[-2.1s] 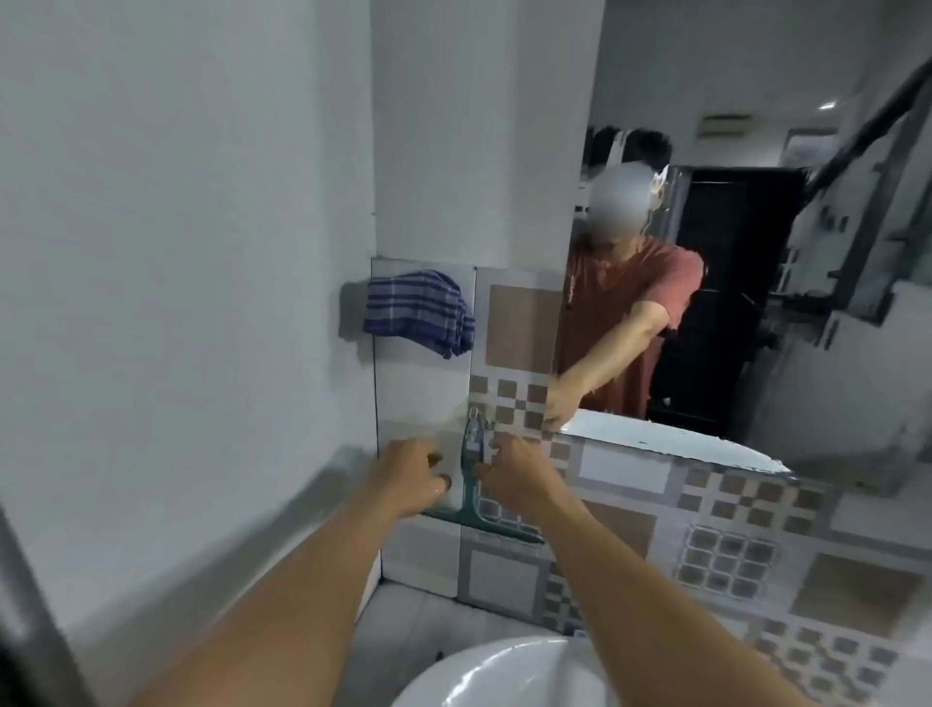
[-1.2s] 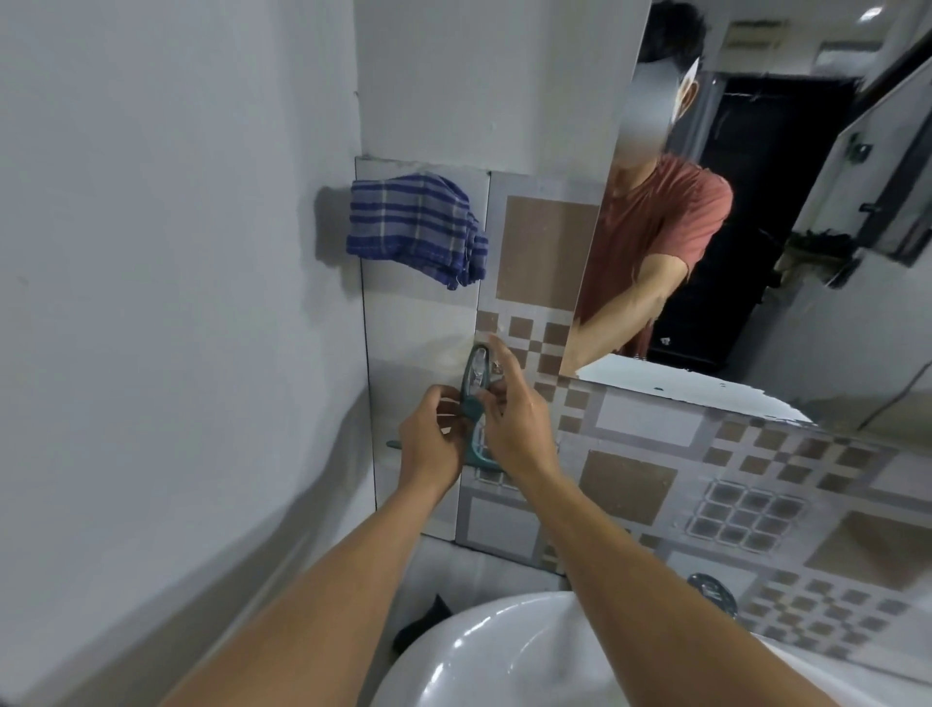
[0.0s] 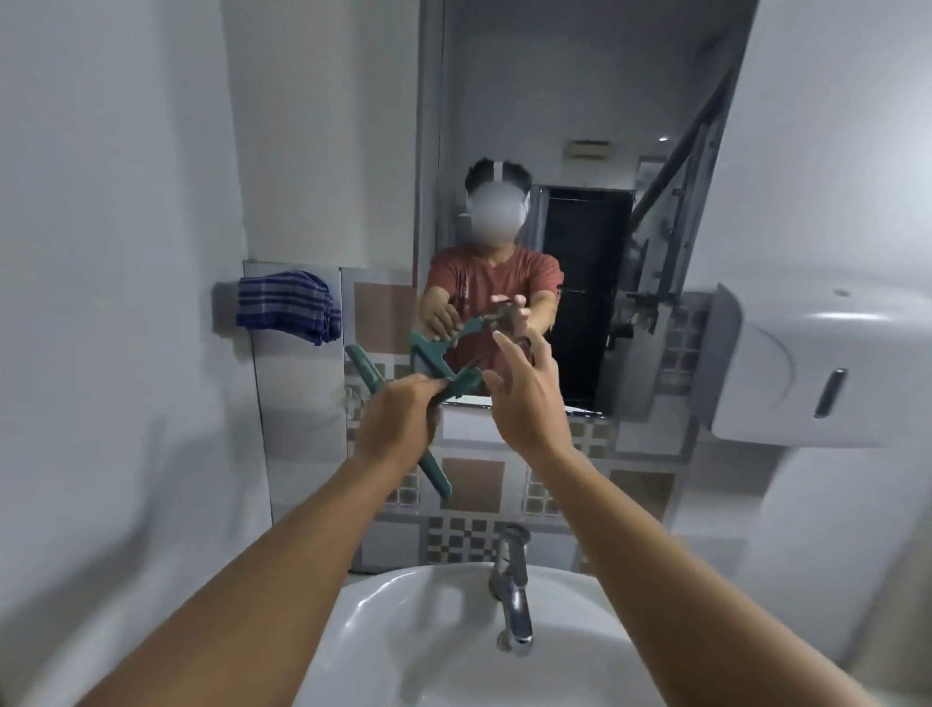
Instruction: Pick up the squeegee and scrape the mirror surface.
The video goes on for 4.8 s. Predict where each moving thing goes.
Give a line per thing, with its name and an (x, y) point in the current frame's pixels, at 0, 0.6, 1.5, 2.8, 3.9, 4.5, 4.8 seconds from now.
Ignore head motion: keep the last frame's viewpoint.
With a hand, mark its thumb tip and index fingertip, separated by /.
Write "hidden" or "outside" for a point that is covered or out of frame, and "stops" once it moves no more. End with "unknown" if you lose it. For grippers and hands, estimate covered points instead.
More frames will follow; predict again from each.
teal squeegee: (441, 394) (474, 294) (463, 86) (523, 63) (629, 49) (659, 56) (664, 52)
left hand: (436, 396)/(450, 384) (465, 301)/(495, 289) (480, 266)/(481, 201) (477, 271)/(480, 203) stops
right hand: (489, 372)/(499, 332) (516, 318)/(519, 284) (515, 89)/(488, 62) (582, 82)/(561, 41) (690, 88)/(675, 38) (706, 100)/(705, 55) (705, 102)/(706, 58)

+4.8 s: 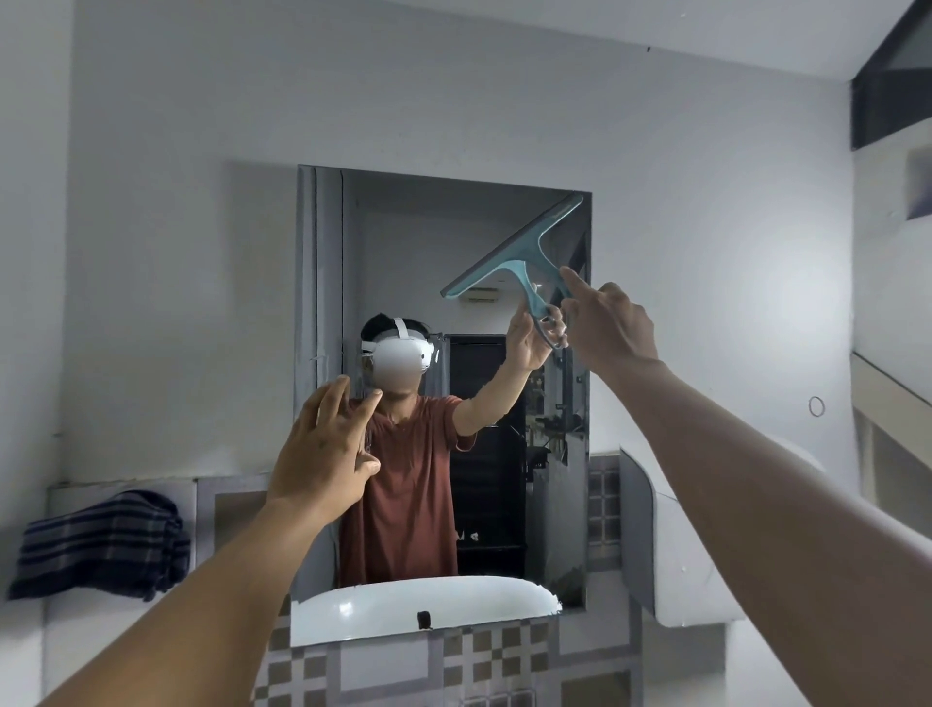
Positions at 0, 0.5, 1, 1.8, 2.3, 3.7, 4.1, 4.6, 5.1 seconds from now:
teal squeegee: (530, 258) (541, 287) (538, 298) (491, 353) (422, 362) (464, 371) (528, 371) (533, 393) (536, 426)
left hand: (375, 468)/(371, 391) (374, 468)/(369, 394) (361, 471)/(368, 397) (350, 509)/(363, 437) (355, 514)/(351, 445) (350, 514)/(353, 447) (352, 515)/(351, 450) (349, 518)/(349, 450) (346, 554)/(345, 477)
right hand: (574, 297)/(565, 262) (555, 335)/(560, 300) (539, 355)/(550, 313) (447, 402)/(493, 370) (381, 426)/(423, 382) (519, 411)/(500, 366) (575, 422)/(554, 375) (549, 463)/(552, 407) (513, 484)/(541, 433)

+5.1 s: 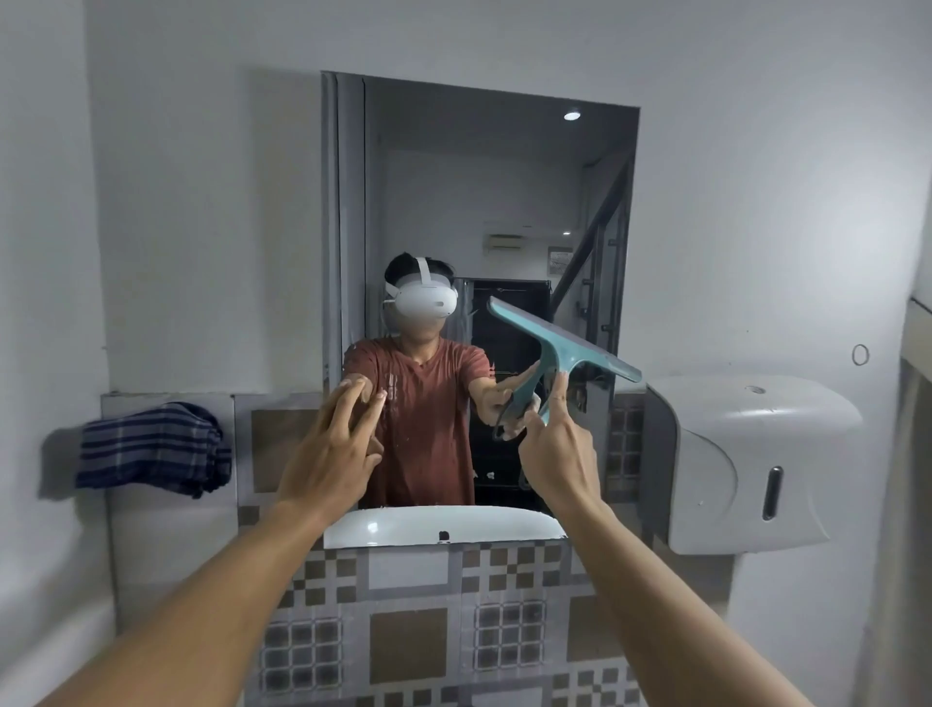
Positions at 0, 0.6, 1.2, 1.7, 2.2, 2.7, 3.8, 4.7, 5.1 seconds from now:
teal squeegee: (564, 357) (514, 365) (440, 338) (431, 339) (470, 356) (494, 355) (550, 412) (449, 446) (413, 448)
left hand: (374, 470)/(373, 400) (368, 486)/(375, 418) (370, 497)/(377, 428) (371, 493)/(378, 426) (376, 481)/(377, 425) (380, 387)/(382, 339) (379, 363)/(387, 309) (363, 354)/(377, 306) (366, 347)/(381, 299)
right hand: (537, 412)/(568, 364) (468, 388)/(522, 370) (405, 389)/(447, 347) (442, 401)/(443, 348) (527, 411)/(494, 357) (560, 404)/(523, 346) (547, 473)/(565, 420) (404, 497)/(454, 459) (393, 513)/(423, 457)

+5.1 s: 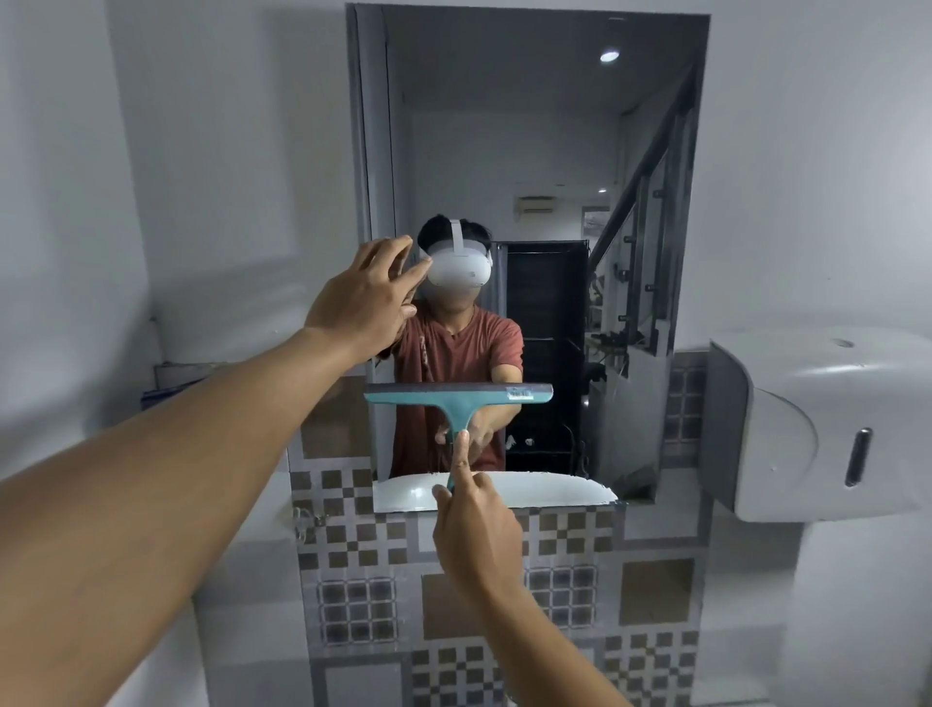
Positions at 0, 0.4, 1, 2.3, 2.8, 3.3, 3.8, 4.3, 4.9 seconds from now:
teal squeegee: (459, 414) (482, 421) (528, 410) (596, 459) (578, 477) (551, 490) (526, 491) (461, 479) (462, 499)
left hand: (406, 311)/(419, 258) (414, 324)/(422, 269) (417, 351)/(425, 294) (416, 355)/(422, 297) (417, 355)/(421, 293) (417, 356)/(418, 285) (413, 343)/(414, 275) (410, 341)/(412, 275) (409, 345)/(412, 287)
right hand: (442, 479)/(470, 423) (516, 480)/(500, 418) (591, 463)/(556, 405) (599, 526)/(613, 468) (549, 527)/(585, 484) (507, 522)/(553, 495) (470, 505)/(525, 492) (406, 525)/(441, 496) (440, 570)/(475, 510)

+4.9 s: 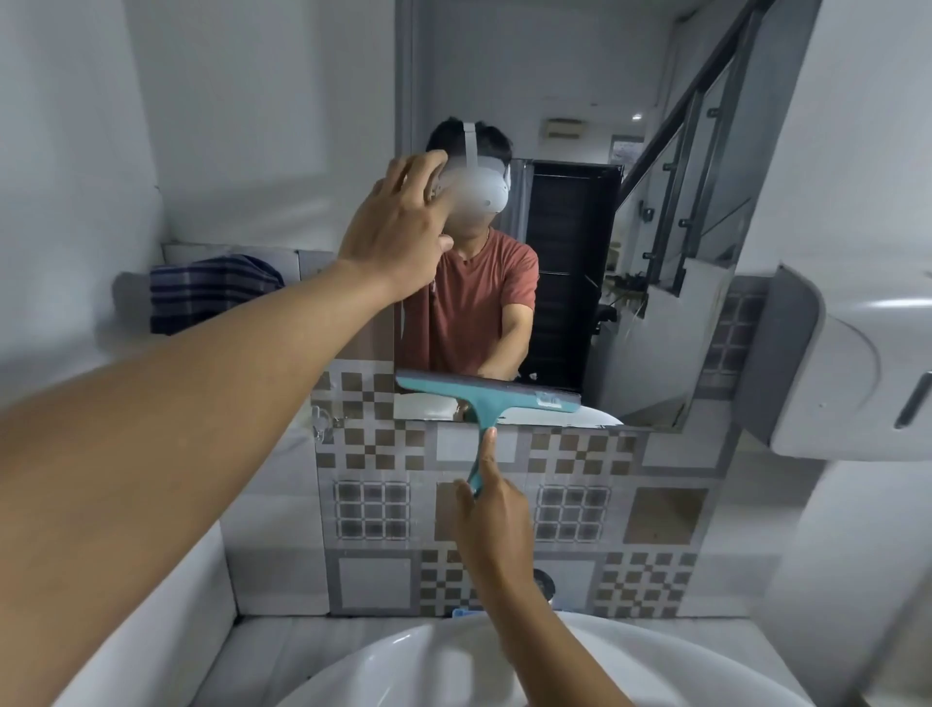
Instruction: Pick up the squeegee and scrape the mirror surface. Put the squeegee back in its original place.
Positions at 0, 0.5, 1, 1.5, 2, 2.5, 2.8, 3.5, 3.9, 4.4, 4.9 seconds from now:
teal squeegee: (488, 411) (485, 430) (485, 445) (484, 463) (507, 462) (527, 476) (488, 469) (343, 510) (293, 514) (279, 489) (282, 478)
left hand: (444, 241)/(453, 172) (454, 255)/(455, 177) (461, 272)/(456, 175) (459, 271)/(456, 176) (473, 361)/(488, 305) (530, 472)/(550, 452) (510, 463)/(510, 448) (362, 453)/(367, 431) (311, 457)/(311, 419) (291, 449)/(288, 412) (286, 444)/(289, 401)
right hand: (461, 477)/(501, 423) (468, 499)/(504, 441) (471, 510)/(504, 449) (471, 524)/(479, 516) (522, 511)/(524, 504) (548, 512)/(561, 501) (555, 489)/(541, 461) (386, 396)/(388, 326) (337, 417)/(331, 371) (312, 425)/(305, 375) (317, 431)/(311, 369)

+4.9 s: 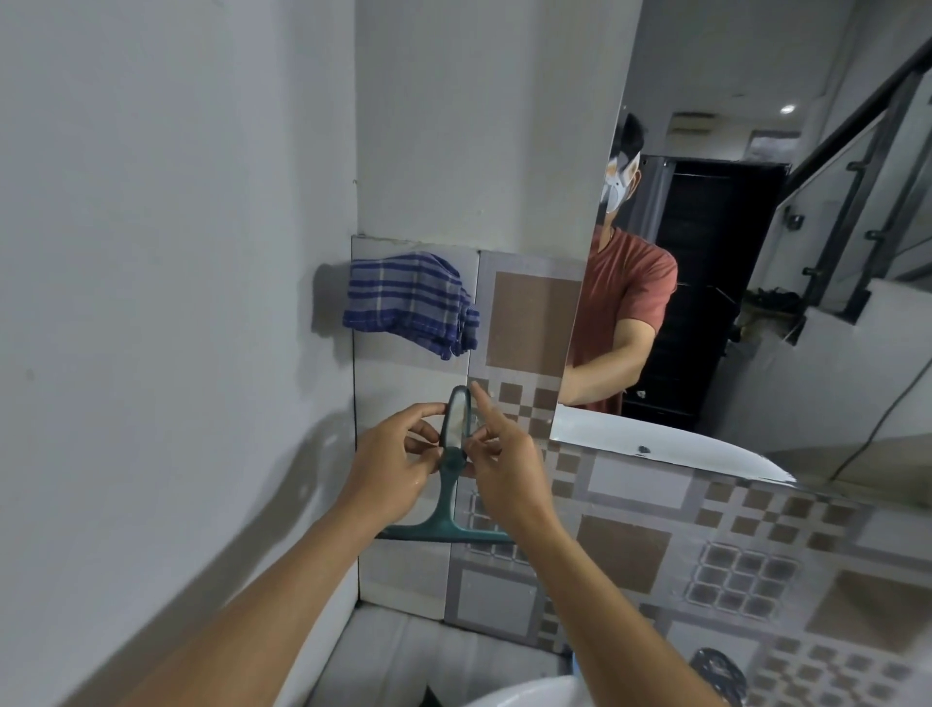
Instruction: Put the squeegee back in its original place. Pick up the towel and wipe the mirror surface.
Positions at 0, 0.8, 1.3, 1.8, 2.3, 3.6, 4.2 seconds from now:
teal squeegee: (447, 493) (461, 497) (455, 512) (459, 510) (468, 501) stops
blue plaid towel: (412, 302) (412, 302) (412, 302) (412, 302) (412, 302) (459, 281) (637, 309)
left hand: (445, 453)/(452, 408) (458, 460)/(467, 402) (452, 483)/(462, 425) (453, 491)/(460, 431) (432, 347)/(431, 329) (425, 240)/(443, 218) (607, 238)/(609, 238)
right hand: (474, 443)/(475, 377) (489, 463)/(484, 393) (480, 484)/(478, 418) (491, 487)/(490, 424) (482, 335)/(483, 310) (481, 244)/(478, 241) (662, 229)/(669, 191)

